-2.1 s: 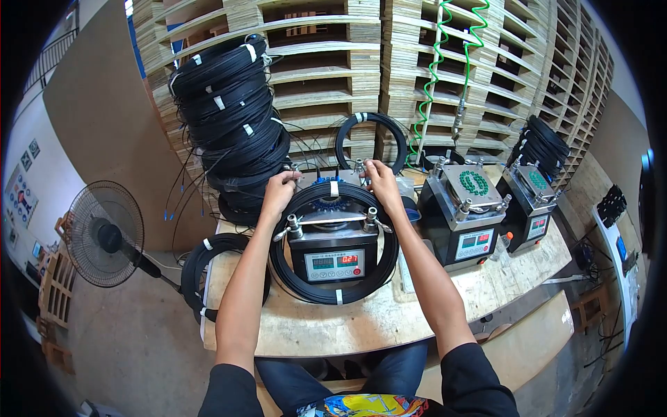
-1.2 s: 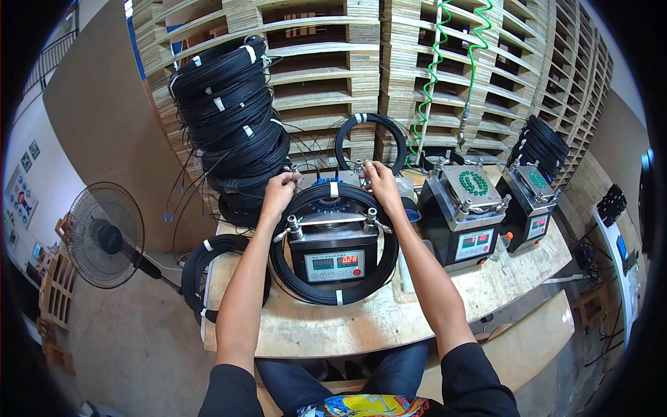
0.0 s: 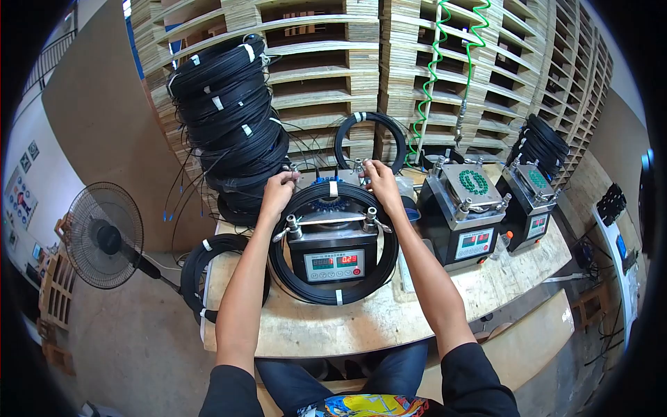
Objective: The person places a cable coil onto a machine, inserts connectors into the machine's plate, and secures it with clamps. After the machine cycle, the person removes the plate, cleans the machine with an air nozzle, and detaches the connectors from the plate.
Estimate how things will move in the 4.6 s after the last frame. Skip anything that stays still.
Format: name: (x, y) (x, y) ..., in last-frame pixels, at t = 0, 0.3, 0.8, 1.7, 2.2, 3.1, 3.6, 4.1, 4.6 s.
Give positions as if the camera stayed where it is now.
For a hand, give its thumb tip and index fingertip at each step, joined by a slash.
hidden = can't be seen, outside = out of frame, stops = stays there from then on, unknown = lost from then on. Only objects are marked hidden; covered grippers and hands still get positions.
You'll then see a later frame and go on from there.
right hand: (367, 161)/(363, 163) (367, 161)/(363, 163) (367, 161)/(363, 163) (366, 162)/(362, 164) (366, 161)/(363, 163) (361, 166)/(358, 162) (359, 154)/(363, 159) (361, 156)/(360, 167) (365, 156)/(363, 148)

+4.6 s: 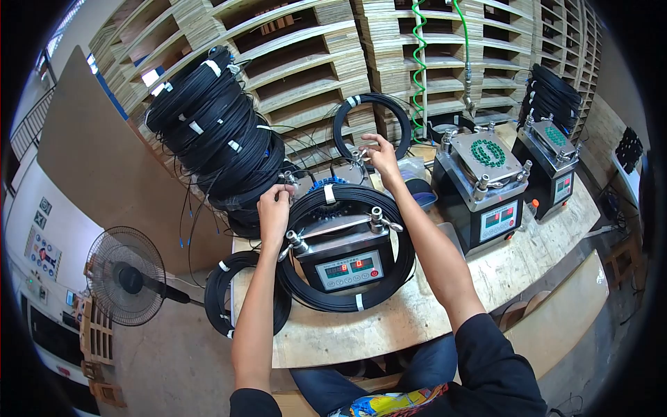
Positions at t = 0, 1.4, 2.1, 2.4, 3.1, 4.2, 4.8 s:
left hand: (284, 191)/(291, 189) (284, 190)/(289, 186) (284, 166)/(292, 170) (284, 168)/(288, 173) (285, 157)/(306, 168) (281, 254)/(275, 257) (309, 255)/(294, 263)
right hand: (363, 146)/(360, 138) (352, 187)/(352, 167) (358, 198)/(360, 183) (357, 197)/(360, 183) (357, 196)/(361, 183) stops

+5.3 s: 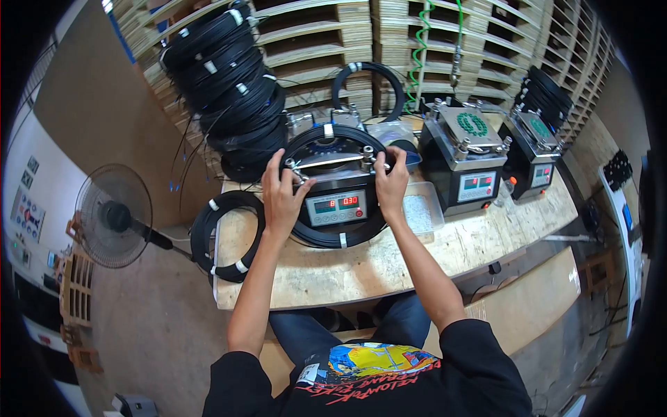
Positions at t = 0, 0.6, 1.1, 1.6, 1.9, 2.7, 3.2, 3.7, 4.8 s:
blue cable connector: (330, 121) (330, 121) (330, 121) (330, 121) (330, 121) (331, 121) (332, 120) (335, 103) (337, 97)
left hand: (313, 181)/(294, 180) (317, 173)/(287, 150) (316, 173)/(287, 150) (315, 175)/(286, 151) (314, 173)/(286, 151) (312, 175)/(284, 151) (313, 175)/(285, 151) (299, 149)/(286, 142) (319, 117)/(312, 116)
right hand: (380, 155)/(389, 151) (382, 161)/(387, 169) (380, 168)/(392, 166) (376, 167)/(387, 170) (360, 177)/(370, 179) (334, 122)/(328, 120) (333, 123)/(334, 116) (335, 105)/(342, 100) (335, 100)/(343, 96)

